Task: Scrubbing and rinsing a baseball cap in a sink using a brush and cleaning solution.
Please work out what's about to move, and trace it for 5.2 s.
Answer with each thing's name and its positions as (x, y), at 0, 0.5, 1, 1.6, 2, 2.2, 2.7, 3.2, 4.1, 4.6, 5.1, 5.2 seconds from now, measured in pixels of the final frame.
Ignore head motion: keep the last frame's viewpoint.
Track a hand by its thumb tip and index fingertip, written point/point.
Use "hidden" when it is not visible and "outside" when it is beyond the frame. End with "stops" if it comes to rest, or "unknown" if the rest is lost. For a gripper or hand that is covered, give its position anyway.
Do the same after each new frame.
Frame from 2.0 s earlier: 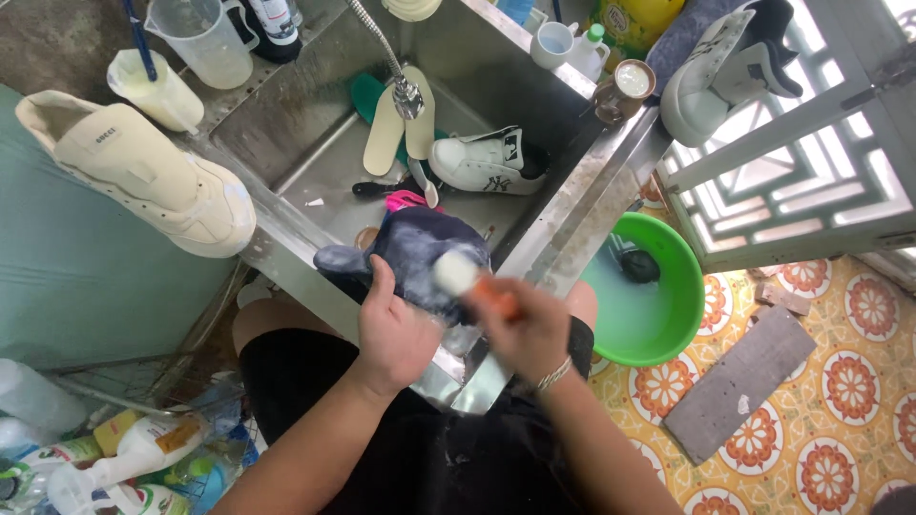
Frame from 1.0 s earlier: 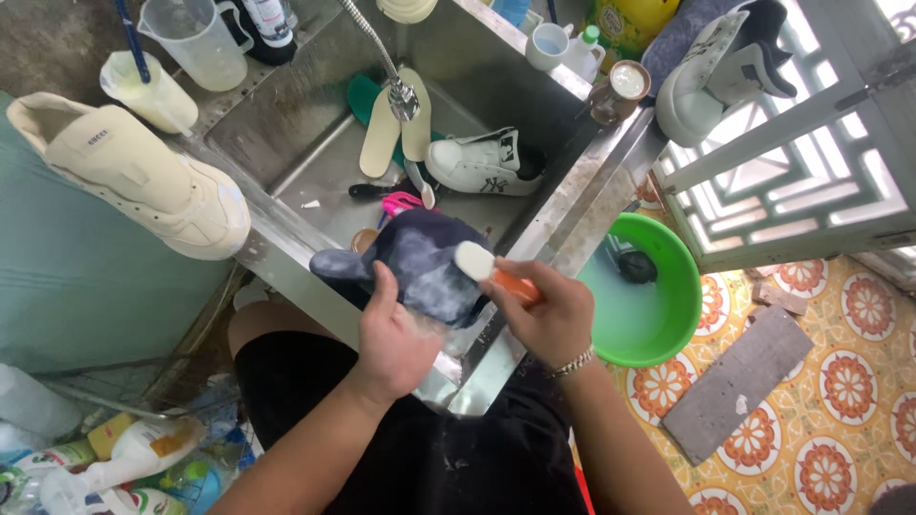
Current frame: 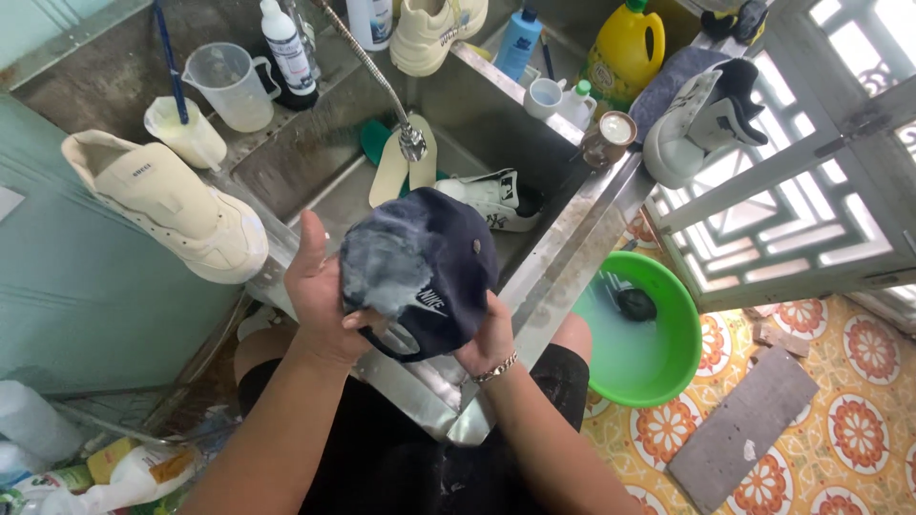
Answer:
navy baseball cap: (422, 272) (440, 251) (411, 229) (376, 254) (350, 266) (402, 278) (414, 286) (420, 283) (428, 277) (423, 280) (428, 296) (418, 291)
orange and white scrub brush: (522, 290) (513, 295) (488, 294) (482, 281) (478, 273) (477, 265) (467, 286) (453, 307) (444, 325) (466, 303) (494, 281) (460, 299)
left hand: (298, 211)/(393, 246) (330, 314)/(439, 280) (361, 229)/(389, 218) (321, 240)/(363, 223) (313, 253)/(362, 234) (347, 253)/(401, 239) (379, 274)/(427, 272) (368, 263)/(436, 281) (376, 293)/(421, 312) (451, 348)/(461, 339) stops
right hand: (480, 281)/(450, 270) (507, 272)/(493, 266) (457, 289)/(461, 285) (384, 288)/(389, 267) (474, 300)/(475, 272) (488, 276)/(492, 249) (470, 293)/(486, 272) (444, 330)/(451, 309) (442, 337)/(450, 317) (483, 305)/(491, 291) (482, 307)/(491, 290) (475, 300)/(489, 282)

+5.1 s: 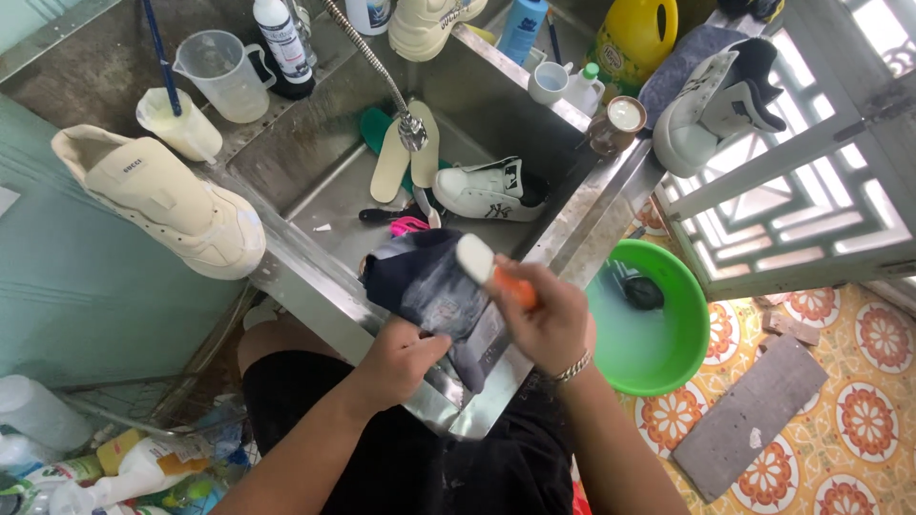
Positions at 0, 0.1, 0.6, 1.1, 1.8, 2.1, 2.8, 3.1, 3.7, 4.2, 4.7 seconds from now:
navy baseball cap: (428, 289) (418, 283) (431, 290) (358, 216) (360, 236) (419, 239) (410, 269) (412, 265) (411, 264) (408, 262) (406, 271)
orange and white scrub brush: (495, 273) (460, 292) (491, 271) (491, 261) (492, 251) (431, 280) (442, 321) (437, 325) (449, 319) (441, 315) (473, 288)
left hand: (450, 341)/(465, 331) (450, 339)/(463, 330) (448, 345)/(439, 364) (367, 265)/(372, 210) (318, 232)/(381, 211) (380, 249)/(431, 243) (381, 300)/(435, 316) (379, 285)/(435, 300) (379, 284)/(438, 311) (388, 292)/(443, 284) (386, 293)/(436, 281)
right hand: (483, 300)/(492, 282) (476, 293)/(489, 275) (483, 299)/(478, 286) (475, 280)/(467, 276) (484, 262)/(489, 255) (445, 281)/(460, 263) (436, 339)/(448, 321) (434, 339)/(444, 317) (437, 344)/(451, 321) (455, 316)/(466, 302) (469, 297)/(480, 281)

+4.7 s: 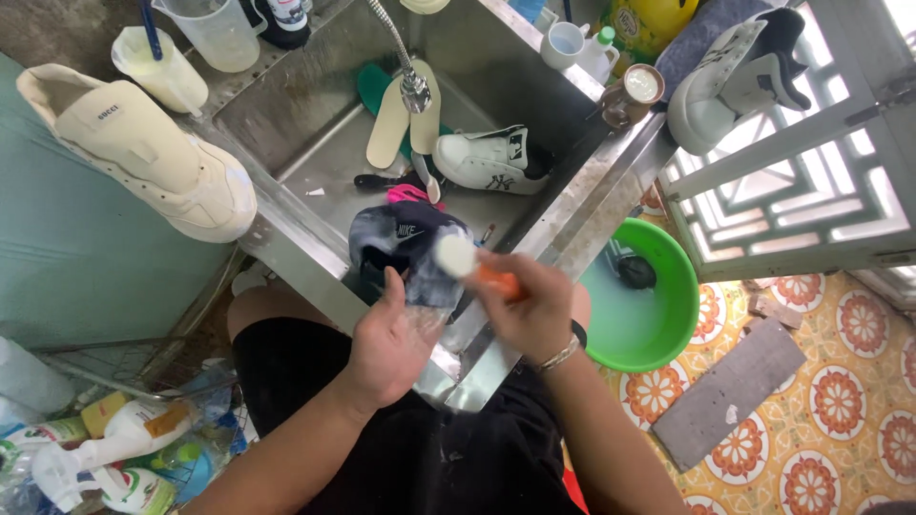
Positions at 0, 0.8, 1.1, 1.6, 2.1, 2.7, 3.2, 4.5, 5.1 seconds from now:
navy baseball cap: (408, 249) (412, 255) (412, 257) (374, 199) (357, 245) (363, 260) (419, 253) (427, 269) (430, 264)
orange and white scrub brush: (478, 269) (471, 299) (467, 301) (483, 226) (480, 231) (476, 238) (470, 276) (480, 267) (460, 284)
left hand: (387, 271)/(440, 261) (382, 274)/(444, 286) (382, 275)/(438, 287) (307, 209)/(360, 165) (307, 238)/(336, 213) (337, 263)/(353, 244) (450, 301)/(459, 271) (455, 318)/(469, 278) (458, 322)/(472, 267)
right hand: (474, 279)/(486, 262) (461, 322)/(467, 296) (457, 323)/(463, 293) (493, 249)/(485, 226) (430, 287)/(413, 280) (488, 257)/(481, 236) (461, 302)/(478, 278) (494, 267)/(501, 246) (480, 291)/(492, 268)

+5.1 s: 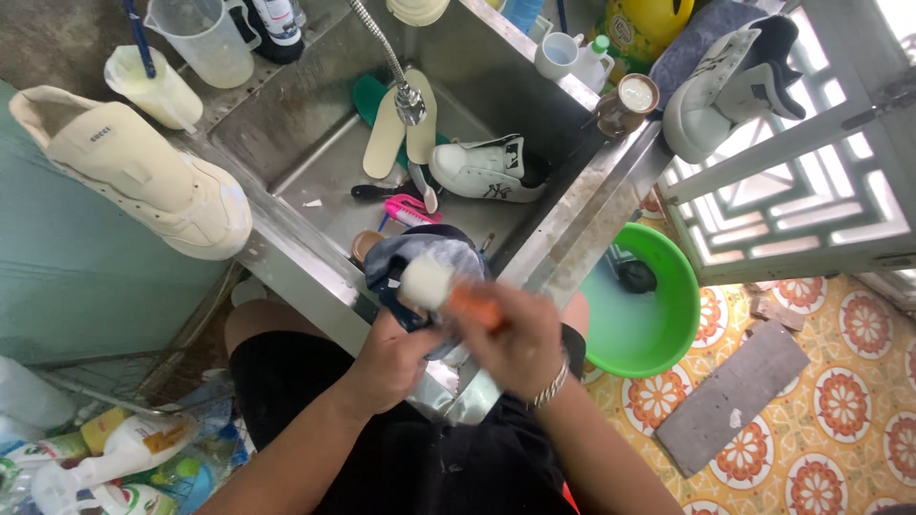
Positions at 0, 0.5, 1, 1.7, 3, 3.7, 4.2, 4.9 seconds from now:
navy baseball cap: (421, 275) (433, 273) (402, 246) (397, 247) (446, 252) (457, 258) (478, 259) (349, 238)
orange and white scrub brush: (451, 295) (503, 267) (535, 283) (504, 324) (541, 278) (555, 284) (567, 266) (548, 272)
left hand: (449, 333)/(463, 278) (459, 330)/(473, 276) (473, 314)/(424, 231) (461, 295)/(400, 232) (468, 312)/(462, 324) (478, 290)/(497, 248) (410, 283)/(377, 244) (324, 281)/(332, 287)
right hand: (472, 301)/(483, 278) (499, 278)/(512, 261) (543, 286)/(528, 308) (490, 328)/(506, 308) (487, 297)/(513, 268) (505, 292)/(526, 274) (518, 277)/(527, 261) (439, 271)/(444, 266)

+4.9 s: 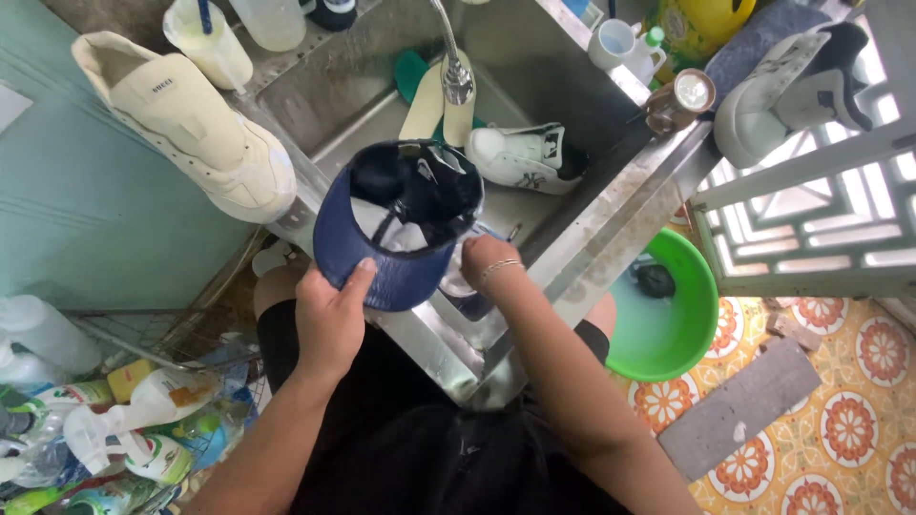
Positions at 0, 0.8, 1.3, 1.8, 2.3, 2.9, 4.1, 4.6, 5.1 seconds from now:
navy baseball cap: (398, 220) (487, 259) (535, 277) (532, 280) (542, 281) (542, 282) (530, 287) (519, 300) (506, 314)
orange and white scrub brush: (597, 274) (573, 278) (557, 287) (553, 295) (522, 312) (578, 281) (560, 282) (545, 299) (549, 302)
left hand: (371, 262)/(376, 268) (438, 299)/(431, 268) (475, 316)/(482, 285) (473, 319)/(484, 283) (466, 321)/(492, 284) (464, 320)/(488, 282) (472, 314)/(479, 285) (471, 309)/(473, 289) (461, 328)/(462, 310)
right hand: (469, 261)/(474, 256) (574, 290)/(581, 275) (557, 291)/(568, 299) (537, 308)/(548, 303) (534, 312)/(541, 305) (578, 286)/(590, 285) (544, 293)/(553, 290) (549, 299)/(559, 293) (534, 321)/(539, 307)

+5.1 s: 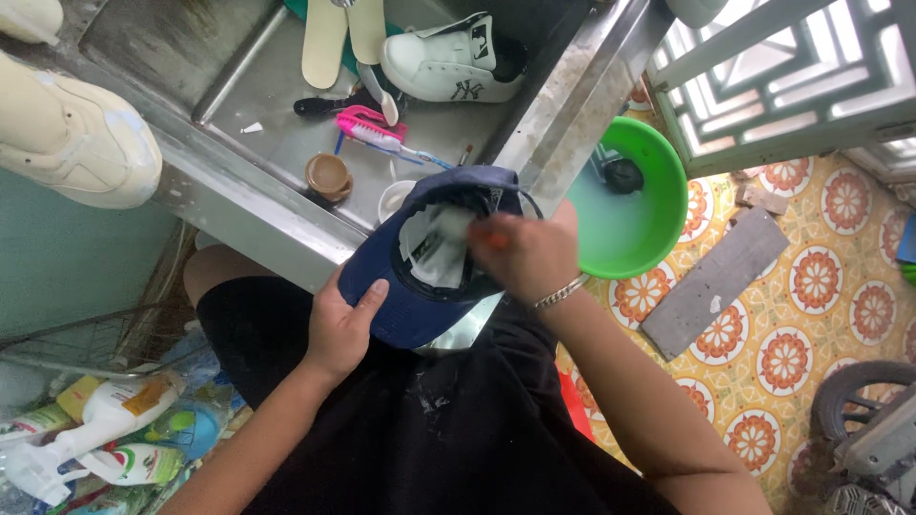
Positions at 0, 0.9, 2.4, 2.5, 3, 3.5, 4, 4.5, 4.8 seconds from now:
navy baseball cap: (432, 255) (415, 264) (255, 179) (261, 181) (311, 175) (415, 195) (420, 197) (419, 197) (414, 209)
orange and white scrub brush: (475, 232) (450, 236) hidden hidden (438, 165) (431, 265) (492, 217) (483, 245) (448, 283)
left hand: (384, 281)/(385, 260) (368, 292)/(370, 273) (305, 271)/(303, 236) (306, 271)/(301, 235) (343, 265)/(349, 243) (431, 271)/(441, 260) (437, 274)/(448, 262) (432, 279)/(437, 263) (356, 231)/(410, 220)
right hand: (462, 256)/(466, 240) (439, 262)/(435, 246) (397, 211)/(409, 211) (392, 214)/(398, 209) (444, 191)/(442, 159) (431, 282)/(443, 265) (488, 219)/(499, 221) (478, 254)/(491, 247) (448, 299)/(454, 278)

